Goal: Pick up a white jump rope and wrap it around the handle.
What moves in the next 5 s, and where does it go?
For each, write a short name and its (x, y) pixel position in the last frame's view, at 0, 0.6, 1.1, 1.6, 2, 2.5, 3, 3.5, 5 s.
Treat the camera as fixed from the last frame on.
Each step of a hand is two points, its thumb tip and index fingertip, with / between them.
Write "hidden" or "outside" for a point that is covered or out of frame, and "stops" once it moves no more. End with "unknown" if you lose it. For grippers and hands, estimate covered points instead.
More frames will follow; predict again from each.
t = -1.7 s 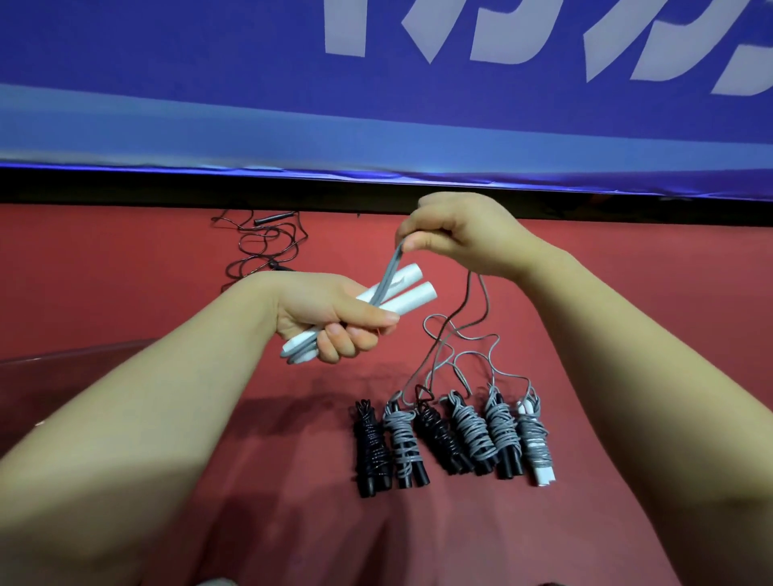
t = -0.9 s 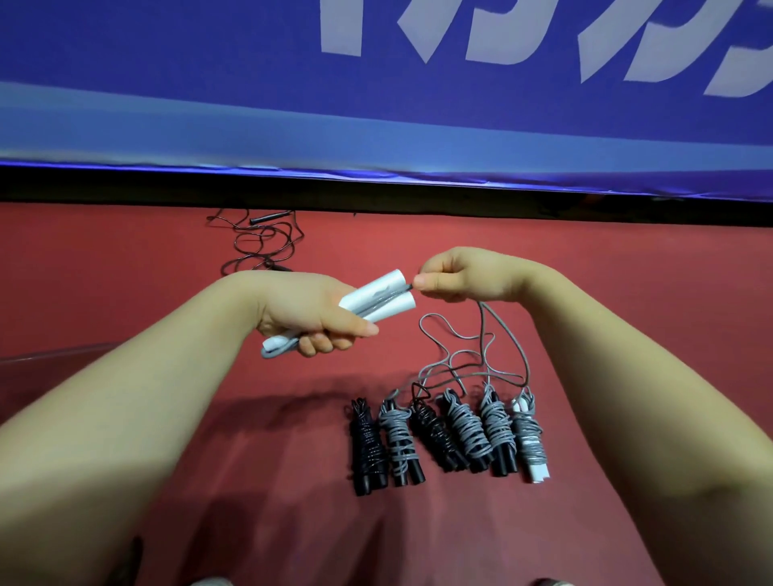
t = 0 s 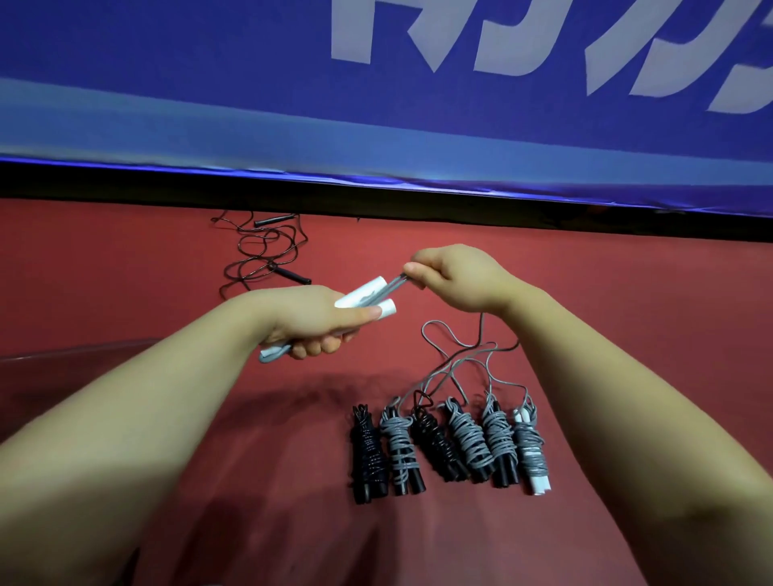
white-handled jump rope with gray cord: (338, 314) (343, 317) (351, 318) (306, 286) (342, 333) (353, 323) (321, 289) (326, 289) (362, 269)
left hand: (388, 307)/(350, 332) (386, 315)/(374, 338) (391, 323)/(375, 345) (346, 280)/(324, 294) (365, 359)/(328, 357) (385, 345)/(360, 344) (345, 296)/(347, 284) (353, 293)/(334, 290) (377, 288)/(371, 279)
right hand: (405, 264)/(419, 285) (407, 268)/(406, 279) (391, 282)/(397, 313) (378, 301)/(374, 314) (364, 292)/(358, 281) (397, 307)/(400, 307) (374, 313)/(377, 325) (366, 296)/(371, 317) (393, 282)/(395, 316)

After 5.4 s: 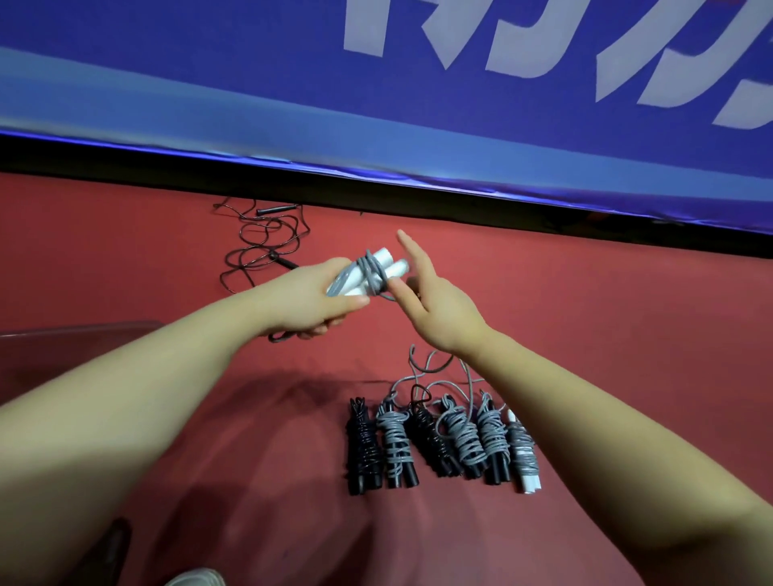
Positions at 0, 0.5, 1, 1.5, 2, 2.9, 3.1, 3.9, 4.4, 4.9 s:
white-handled jump rope with gray cord: (347, 288) (357, 294) (359, 274) (317, 245) (368, 317) (361, 253) (348, 242) (374, 324) (419, 254) (310, 232)
left hand: (367, 298)/(358, 292) (387, 311)/(367, 307) (393, 292)/(371, 288) (337, 258)/(328, 260) (384, 337)/(362, 320) (366, 266)/(365, 262) (354, 250)/(353, 252) (385, 337)/(357, 325) (411, 284)/(398, 274) (312, 245)/(312, 236)
right hand: (387, 275)/(395, 230) (398, 273)/(397, 234) (404, 285)/(397, 268) (396, 271)/(404, 277) (378, 277)/(395, 265) (398, 278)/(396, 293) (383, 284)/(390, 287) (372, 249)/(386, 236) (417, 266)/(418, 295) (400, 290)/(409, 306)

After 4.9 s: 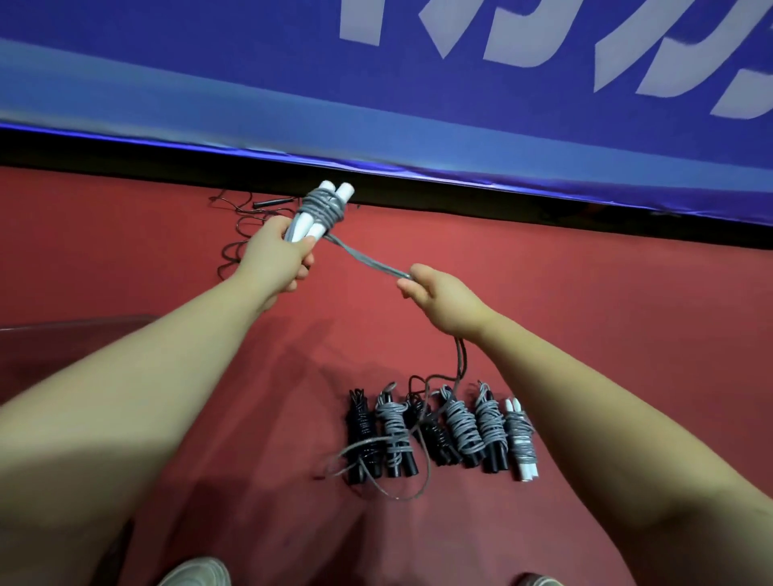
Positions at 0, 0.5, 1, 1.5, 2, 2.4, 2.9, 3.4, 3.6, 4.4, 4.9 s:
white-handled jump rope with gray cord: (308, 224) (354, 292) (402, 279) (366, 230) (335, 279) (382, 345) (392, 314) (336, 351) (374, 314) (332, 287) (387, 340)
left hand: (310, 236)/(310, 228) (349, 300)/(352, 291) (394, 294)/(397, 295) (352, 248)/(354, 250) (323, 286)/(317, 279) (358, 346)/(359, 338) (350, 332)/(356, 312) (295, 344)/(306, 334) (329, 339)/(333, 312) (323, 291)/(315, 283) (351, 333)/(353, 323)
right hand: (398, 281)/(408, 297) (365, 238)/(361, 231) (430, 270)/(435, 278) (403, 287)/(410, 300) (364, 266)/(362, 261) (384, 301)/(399, 285) (413, 287)/(411, 275) (374, 277)/(388, 277) (377, 294)/(409, 295) (349, 303)/(357, 298) (374, 294)/(395, 287)

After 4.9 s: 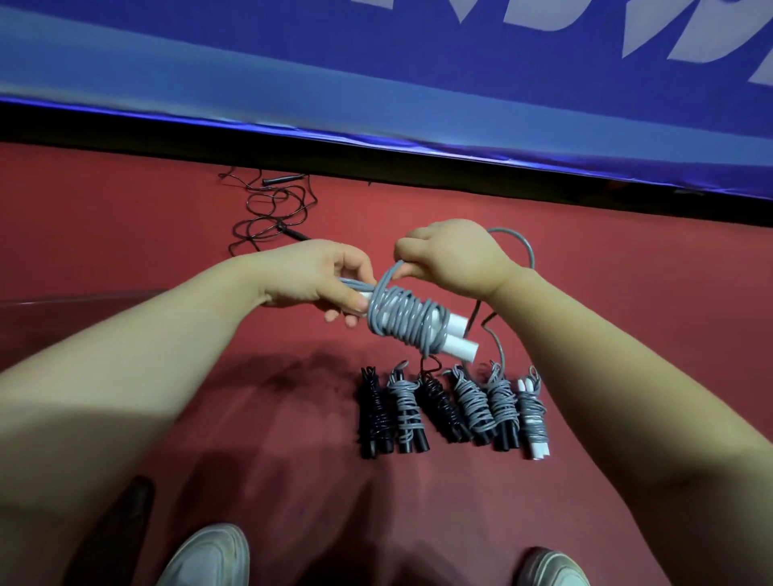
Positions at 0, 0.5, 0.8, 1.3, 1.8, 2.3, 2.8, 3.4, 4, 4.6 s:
white-handled jump rope with gray cord: (402, 315) (351, 197) (307, 225) (404, 312) (407, 225) (360, 258) (384, 244) (376, 216) (343, 214) (384, 338)
left hand: (365, 308)/(367, 297) (333, 213)/(329, 212) (282, 235)/(275, 231) (373, 302)/(374, 297) (366, 232)/(364, 229) (349, 260)/(345, 255) (359, 213)/(355, 205) (368, 253)/(375, 234) (359, 256)/(344, 232) (357, 357)/(364, 343)
right hand: (389, 268)/(410, 262) (393, 296)/(397, 297) (367, 272)/(369, 263) (386, 224)/(394, 214) (406, 257)/(402, 269) (369, 259)/(369, 263) (397, 225)/(402, 241) (396, 198)/(395, 221) (391, 197)/(406, 220) (410, 315)/(435, 312)

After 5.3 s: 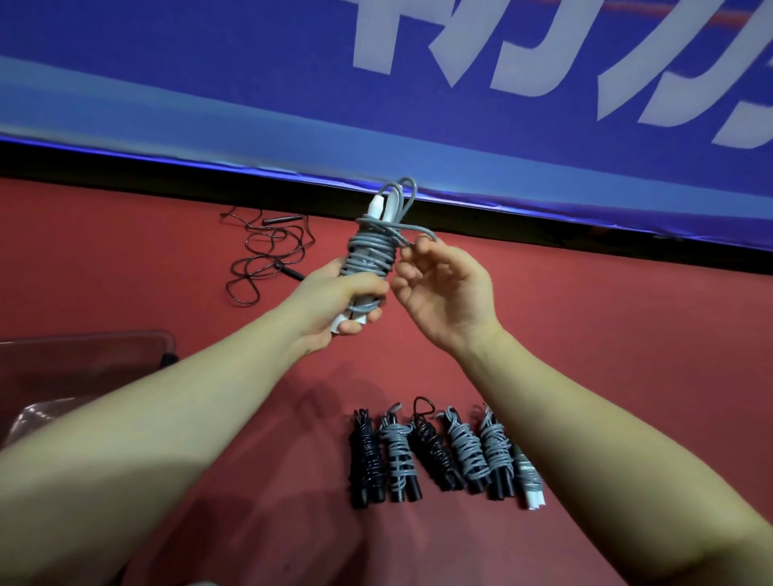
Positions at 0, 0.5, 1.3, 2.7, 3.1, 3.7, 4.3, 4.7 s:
white-handled jump rope with gray cord: (368, 259) (374, 271) (371, 272) (352, 252) (382, 280) (376, 253) (381, 261) (389, 277)
left hand: (385, 292)/(381, 276) (380, 315)/(375, 288) (364, 305)/(361, 287) (364, 291)/(356, 268) (370, 317)/(407, 265) (365, 286)/(382, 243) (371, 299)/(379, 281) (376, 314)/(383, 299)
right hand: (419, 243)/(418, 246) (410, 252)/(426, 255) (421, 257)/(438, 244) (400, 248)/(406, 255) (421, 275)/(416, 260) (452, 203)/(430, 221) (425, 246)/(423, 230) (428, 269)/(431, 266)

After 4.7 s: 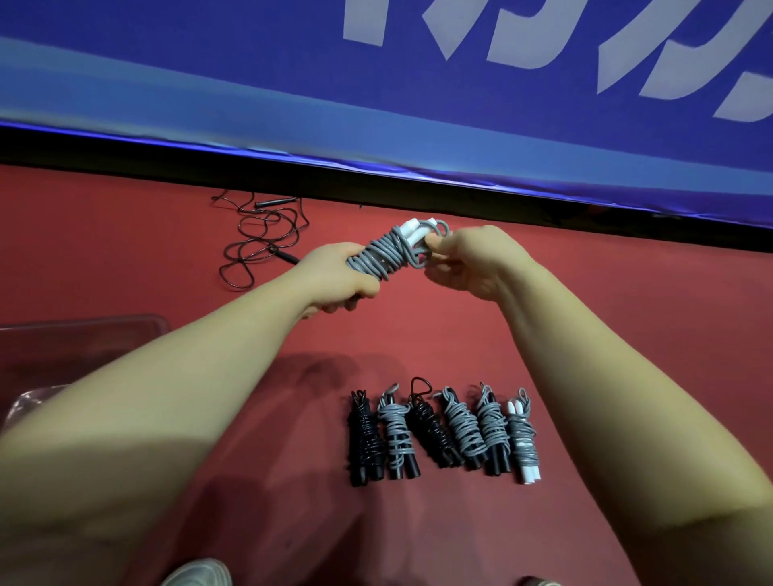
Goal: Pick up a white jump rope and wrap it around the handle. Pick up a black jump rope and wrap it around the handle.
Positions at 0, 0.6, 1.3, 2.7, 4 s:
white-handled jump rope with gray cord: (383, 256) (387, 278) (376, 269) (381, 291) (335, 427)
left hand: (371, 294)/(378, 278) (377, 314)/(382, 299) (372, 307)/(372, 290) (385, 322)/(379, 297) (338, 450)/(327, 438)
right hand: (423, 247)/(426, 244) (426, 269)/(435, 245) (423, 254)/(403, 229) (409, 251)/(415, 233) (340, 395)/(344, 394)

